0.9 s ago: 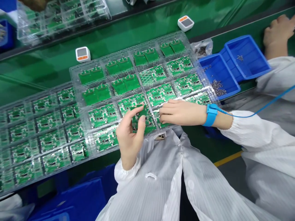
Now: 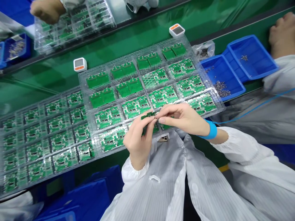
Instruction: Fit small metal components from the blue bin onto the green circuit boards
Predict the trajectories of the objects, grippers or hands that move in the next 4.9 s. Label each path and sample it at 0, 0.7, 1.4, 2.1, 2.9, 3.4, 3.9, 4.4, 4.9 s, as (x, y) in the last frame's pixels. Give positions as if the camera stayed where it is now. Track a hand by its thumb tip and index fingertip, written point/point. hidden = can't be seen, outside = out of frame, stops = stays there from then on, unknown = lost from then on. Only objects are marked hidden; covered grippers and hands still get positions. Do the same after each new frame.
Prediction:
green circuit board: (149, 121) (154, 119) (155, 119) (152, 118) (155, 122) (158, 70) (151, 79) hidden hidden
left hand: (154, 119)/(156, 118) (156, 121)/(144, 102) (159, 123)/(153, 108) (156, 122)/(149, 109) (154, 124)/(147, 115) (147, 129)/(138, 115) (149, 131)/(141, 115) (149, 132)/(141, 116) (138, 124)/(130, 107)
right hand: (156, 121)/(154, 120) (162, 113)/(167, 118) (162, 109)/(166, 116) (157, 110)/(160, 115) (159, 125)/(155, 116) (156, 69)/(158, 59) (156, 75)/(148, 67) (139, 86)/(122, 91) (146, 84)/(138, 89)

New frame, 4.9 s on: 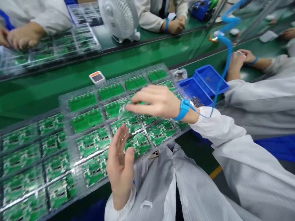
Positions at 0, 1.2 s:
green circuit board: (124, 111) (144, 133)
left hand: (130, 146)/(122, 129) (149, 138)/(134, 125)
right hand: (136, 106)/(128, 110) (191, 91)/(189, 91)

